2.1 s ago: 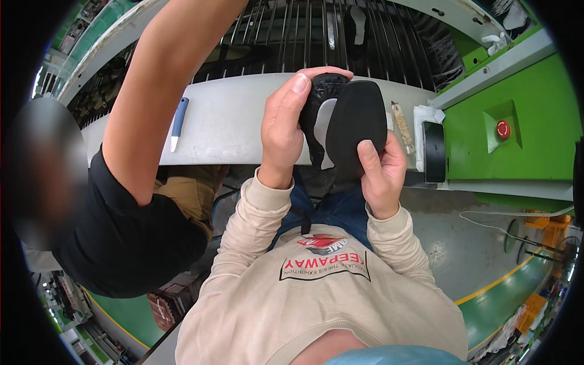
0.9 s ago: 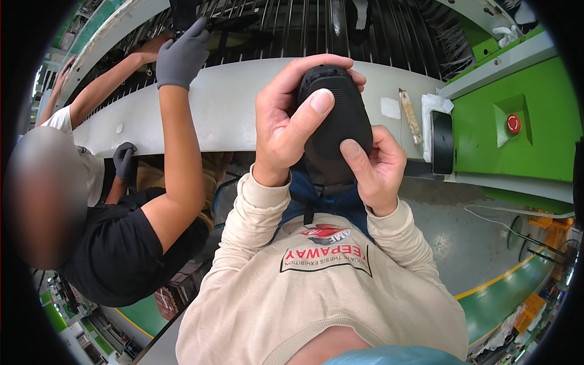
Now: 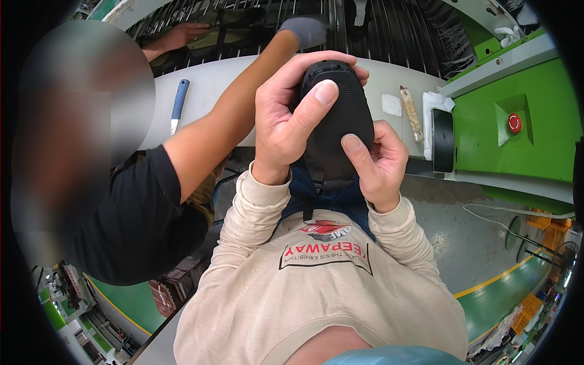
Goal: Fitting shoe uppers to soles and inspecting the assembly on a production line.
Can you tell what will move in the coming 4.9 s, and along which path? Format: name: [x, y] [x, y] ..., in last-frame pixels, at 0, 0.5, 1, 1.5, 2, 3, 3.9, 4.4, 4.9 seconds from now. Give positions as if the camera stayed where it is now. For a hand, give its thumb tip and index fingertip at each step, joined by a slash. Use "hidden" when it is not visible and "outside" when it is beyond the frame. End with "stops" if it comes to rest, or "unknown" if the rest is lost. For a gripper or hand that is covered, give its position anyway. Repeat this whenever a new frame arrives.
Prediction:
olive and black shoe upper: [321, 87] [323, 87] [339, 105] [347, 139] [346, 138] [325, 145] [315, 93] [299, 120] [274, 146]
black rubber sole: [338, 128] [337, 128] [351, 144] [353, 172] [358, 163] [348, 172] [339, 95] [315, 136] [280, 169]
left hand: [334, 88]/[348, 61] [333, 88]/[347, 63] [352, 112]/[363, 84] [366, 160]/[369, 114] [359, 165]/[363, 103] [345, 159]/[356, 120] [320, 53]/[323, 33] [287, 118]/[311, 84] [264, 170]/[265, 123]
right hand: [345, 142]/[348, 135] [345, 142]/[348, 138] [374, 123]/[371, 140] [370, 162]/[373, 175] [364, 157]/[373, 171] [347, 159]/[356, 165] [320, 72]/[335, 66] [320, 129]/[339, 117] [290, 164]/[307, 145]

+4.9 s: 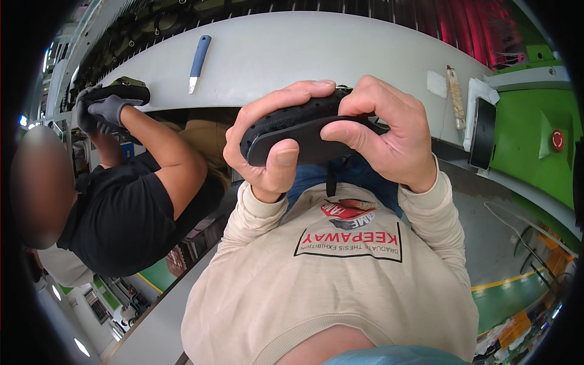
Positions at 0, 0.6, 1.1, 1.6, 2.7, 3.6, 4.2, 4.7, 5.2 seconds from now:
olive and black shoe upper: [306, 114] [297, 115] [342, 71] [350, 27] [283, 58] [287, 73] [281, 74] [282, 109] [280, 109]
black rubber sole: [310, 143] [301, 146] [344, 104] [401, 107] [328, 78] [307, 83] [294, 82] [298, 123] [296, 119]
left hand: [291, 144]/[295, 85] [276, 135]/[282, 99] [284, 108]/[288, 93] [401, 33]/outside [210, 58]/[254, 5] [216, 49]/[264, 19] [225, 74]/[255, 52] [287, 125]/[269, 92] [288, 122]/[266, 94]
right hand: [323, 138]/[345, 117] [308, 132]/[348, 122] [399, 80]/[399, 60] [408, 131]/[438, 64] [308, 100]/[340, 47] [293, 91]/[303, 42] [288, 97]/[281, 56] [311, 133]/[283, 103] [298, 131]/[282, 102]

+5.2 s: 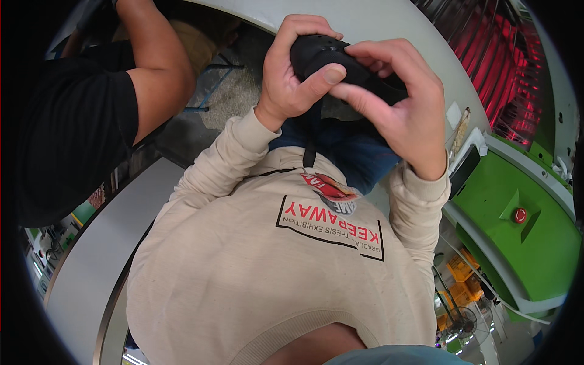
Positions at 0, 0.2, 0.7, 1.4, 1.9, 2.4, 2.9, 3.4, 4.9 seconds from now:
olive and black shoe upper: [342, 57] [340, 57] [337, 60] [338, 65] [342, 67] [368, 58] [383, 57] stops
black rubber sole: [354, 77] [355, 75] [350, 81] [344, 85] [343, 96] [363, 83] [377, 80] [376, 87] [385, 87]
left hand: [344, 75]/[330, 31] [343, 78]/[329, 34] [343, 79]/[330, 39] [330, 80]/[322, 45] [329, 84]/[322, 47] [354, 59]/[353, 41] [362, 53]/[365, 43] [374, 71]/[361, 58] [371, 67]/[364, 53]
right hand: [346, 89]/[356, 53] [343, 84]/[355, 59] [345, 87]/[355, 65] [342, 93]/[355, 70] [353, 91]/[361, 80] [381, 81]/[391, 69] [398, 91]/[409, 79] [396, 90]/[405, 80] [431, 95]/[433, 87]

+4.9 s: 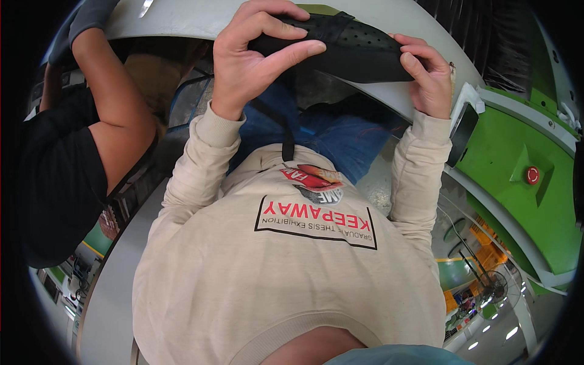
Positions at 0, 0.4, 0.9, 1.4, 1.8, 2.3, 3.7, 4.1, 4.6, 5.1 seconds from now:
olive and black shoe upper: [336, 33] [345, 26] [378, 19] [366, 13] [358, 8] outside outside outside outside [365, 6]
black rubber sole: [342, 62] [344, 50] [381, 38] [357, 37] [345, 30] [363, 16] [364, 12] [363, 13] [363, 7] [364, 30]
left hand: [316, 46]/[302, 34] [325, 11]/outside [351, 53]/[341, 8] [334, 32]/[359, 17] [334, 22]/[351, 4] [358, 16]/outside outside outside outside outside
right hand: [401, 58]/[401, 48] [406, 50]/[406, 39] [367, 51]/[407, 41] [374, 38]/[390, 25] [370, 41]/[398, 16] [371, 30]/[398, 0] outside outside outside [385, 6]/[385, 2]

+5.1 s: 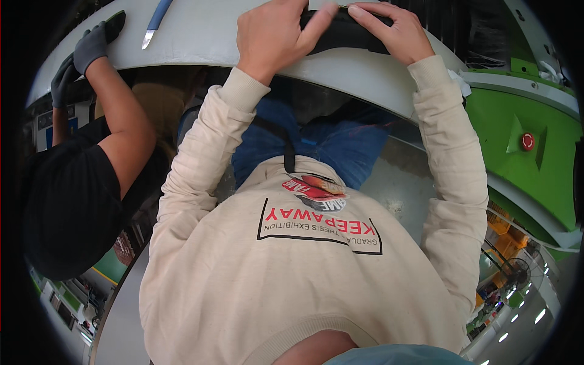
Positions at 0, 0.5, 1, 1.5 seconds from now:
olive and black shoe upper: [339, 16] [348, 46] [338, 45] [350, 66]
black rubber sole: [342, 38] [347, 64] [341, 60] [365, 98]
left hand: [326, 12]/[308, 12] [313, 97]/[298, 81] [301, 77]/[297, 83] [359, 105]/[297, 22]
right hand: [357, 14]/[357, 10] [298, 71]/[309, 46] [296, 27]/[319, 41] [476, 5]/[414, 15]

